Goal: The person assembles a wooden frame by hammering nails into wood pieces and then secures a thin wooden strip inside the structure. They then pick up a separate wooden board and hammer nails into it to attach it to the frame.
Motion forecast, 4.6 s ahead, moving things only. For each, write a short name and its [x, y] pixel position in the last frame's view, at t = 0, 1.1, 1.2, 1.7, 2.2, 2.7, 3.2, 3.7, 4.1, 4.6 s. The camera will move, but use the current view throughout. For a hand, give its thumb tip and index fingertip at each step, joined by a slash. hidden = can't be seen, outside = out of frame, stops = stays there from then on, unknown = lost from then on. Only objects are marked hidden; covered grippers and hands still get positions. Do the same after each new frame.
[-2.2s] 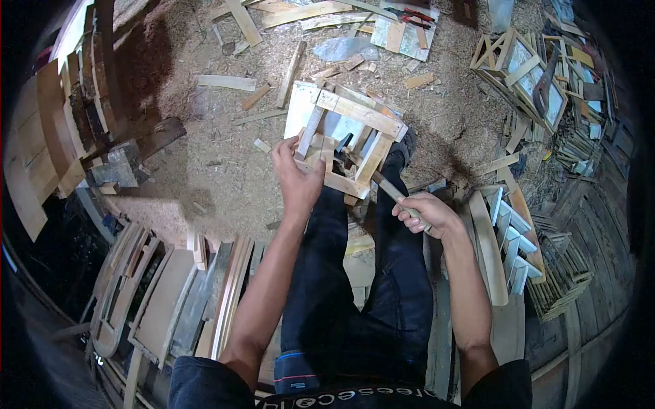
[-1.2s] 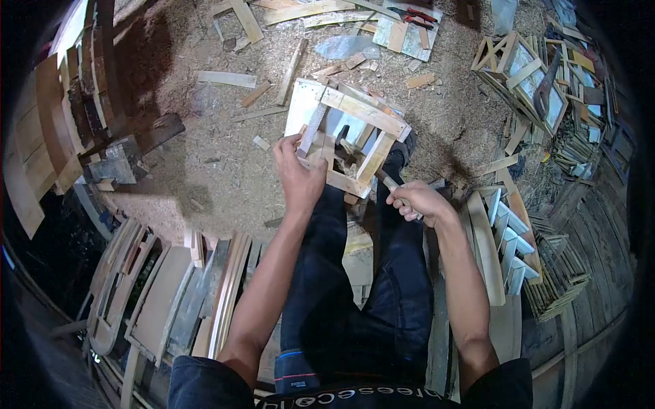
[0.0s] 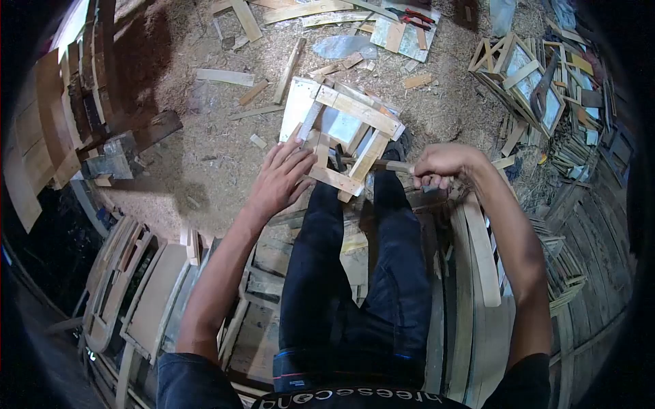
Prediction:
hammer with wooden handle: [384, 166] [388, 165] [388, 165] [392, 172] [390, 187] [388, 189] [389, 191] [389, 191] [388, 201] [421, 213]
left hand: [313, 182]/[314, 156] [330, 181]/[327, 148] [334, 177]/[330, 145] [329, 159]/[329, 150] [318, 166]/[329, 154] [313, 167]/[328, 155] [314, 167]/[326, 156] [319, 163]/[323, 157] [313, 167]/[324, 156] [313, 167]/[323, 158]
right hand: [412, 173]/[420, 186] [410, 171]/[417, 182] [411, 173]/[417, 184] [421, 189]/[428, 204] [415, 213]/[421, 226] [413, 216]/[418, 230] [414, 219]/[419, 233] [415, 223]/[419, 236] [405, 237]/[403, 252] [414, 266]/[404, 275]

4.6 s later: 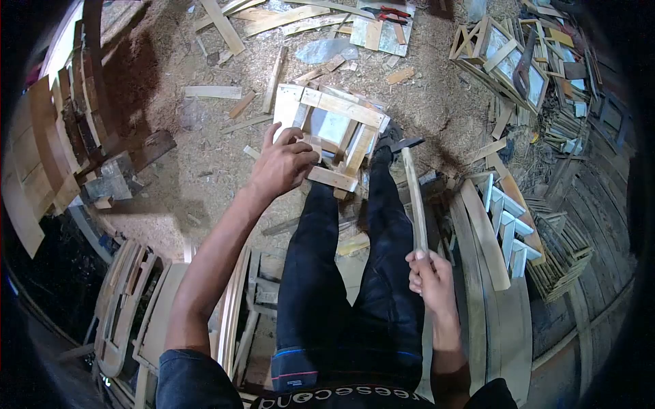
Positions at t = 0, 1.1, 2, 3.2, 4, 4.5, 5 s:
hammer with wooden handle: [416, 199] [353, 202] [355, 195] [344, 170] [339, 160] [333, 145] [332, 150]
left hand: [305, 168]/[314, 157] [305, 172]/[310, 160] [306, 181]/[309, 160] [307, 180]/[307, 161] [307, 177]/[312, 160] [307, 172]/[315, 159] [306, 169]/[313, 161]
right hand: [416, 252]/[406, 263] [371, 253]/[376, 261] [374, 244]/[380, 253] [359, 197]/[368, 217] [349, 188]/[359, 195] [338, 173]/[345, 184] [334, 176]/[343, 185]

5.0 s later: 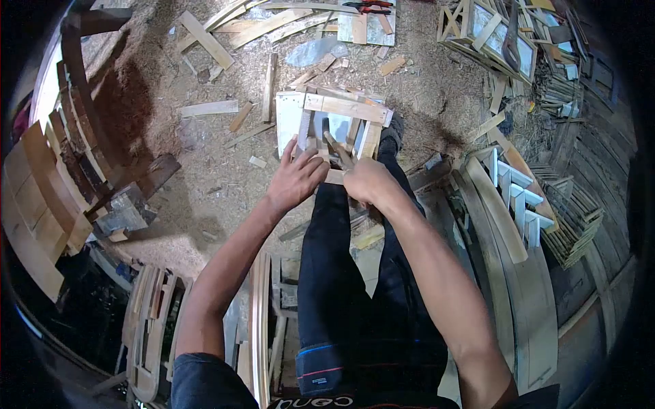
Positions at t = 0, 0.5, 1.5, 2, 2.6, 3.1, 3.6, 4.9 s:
hammer with wooden handle: [342, 152] [348, 156] [347, 157] [348, 157] [349, 160] [357, 171] [364, 192] [346, 205]
left hand: [319, 174]/[325, 165] [319, 175]/[325, 166] [320, 174]/[325, 166] [320, 172]/[325, 165] [319, 172]/[324, 161] [311, 173]/[320, 157] [310, 187]/[306, 164] [347, 258]/[344, 250]
right hand: [348, 178]/[357, 185] [360, 186]/[364, 188] [358, 186]/[362, 187] [361, 186]/[364, 190] [361, 188]/[368, 193] [374, 200]/[385, 213] [379, 237]/[383, 241] [365, 273]/[348, 249]

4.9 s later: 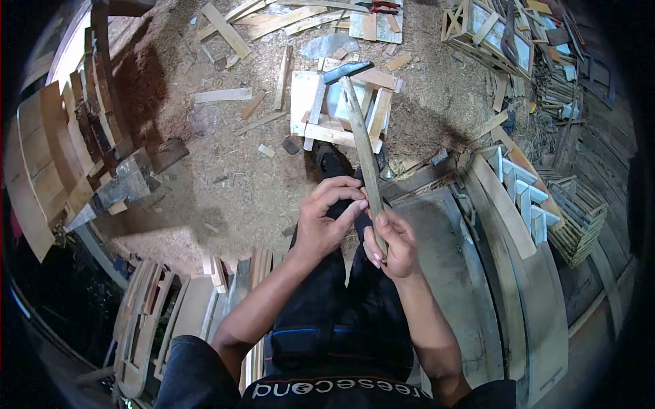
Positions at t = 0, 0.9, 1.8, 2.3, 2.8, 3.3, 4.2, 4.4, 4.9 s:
hammer with wooden handle: [362, 143] [381, 140] [395, 207] [324, 177] [325, 173] [333, 177] [392, 16] [333, 32] [351, 28]
left hand: [362, 205]/[360, 194] [359, 191]/[364, 185] [314, 137]/[311, 129] [319, 139]/[323, 132] [317, 141]/[322, 133] [316, 132]/[319, 125] [299, 89]/[304, 91] [297, 92]/[298, 94] [292, 89]/[290, 90]
right hand: [383, 215]/[364, 193] [411, 209]/[386, 192] [385, 243]/[378, 244] [326, 198]/[310, 199] [328, 186]/[313, 186] [334, 196]/[319, 197] [394, 50]/[398, 52] [349, 57]/[351, 50] [361, 56]/[362, 51]

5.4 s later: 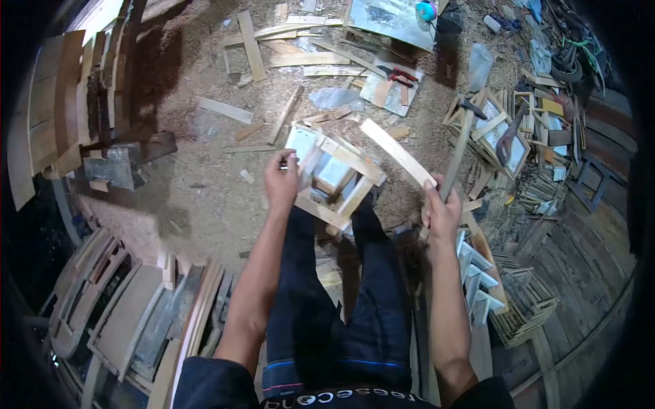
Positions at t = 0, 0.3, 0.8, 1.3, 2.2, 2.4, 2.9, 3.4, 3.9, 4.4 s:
hammer with wooden handle: [456, 158] [425, 214] [354, 193] [341, 178] [368, 220] [367, 225] [371, 224] [369, 224] [368, 224] [365, 220]
thin pale wooden strip: [397, 152] [370, 189] [314, 205] [317, 192] [319, 189] [319, 187] [315, 182] stops
left hand: [293, 156]/[294, 152] [298, 176]/[299, 166] [303, 215]/[310, 198] [306, 207]/[312, 195] [315, 209]/[317, 199] stops
right hand: [427, 182]/[430, 177] [386, 229]/[389, 225] [320, 222]/[332, 224] [319, 208]/[325, 211] [343, 253]/[349, 249] [342, 260]/[349, 254] [345, 257]/[351, 252] [344, 257]/[351, 252] stops

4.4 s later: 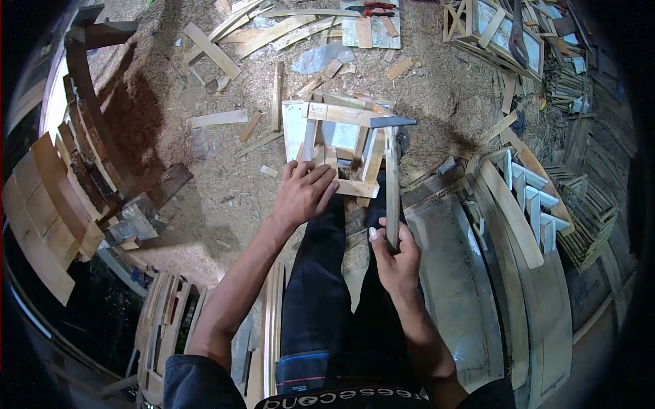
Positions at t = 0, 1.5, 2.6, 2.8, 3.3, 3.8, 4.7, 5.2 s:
hammer with wooden handle: [392, 181] [330, 141] [311, 131] [305, 134] [301, 132] [302, 132] [317, 133] [315, 131]
left hand: [335, 186]/[333, 171] [311, 185]/[323, 177] [305, 173]/[323, 167] [309, 166]/[323, 159] [303, 168]/[319, 158] [286, 185]/[315, 168] [296, 195]/[328, 178] [304, 191]/[325, 175]
right hand: [374, 233]/[383, 222] [340, 183]/[347, 176] [326, 173]/[335, 165] [325, 172]/[331, 159] [326, 167]/[331, 154] [329, 167]/[332, 155] [337, 173]/[341, 160] [335, 171]/[340, 161]

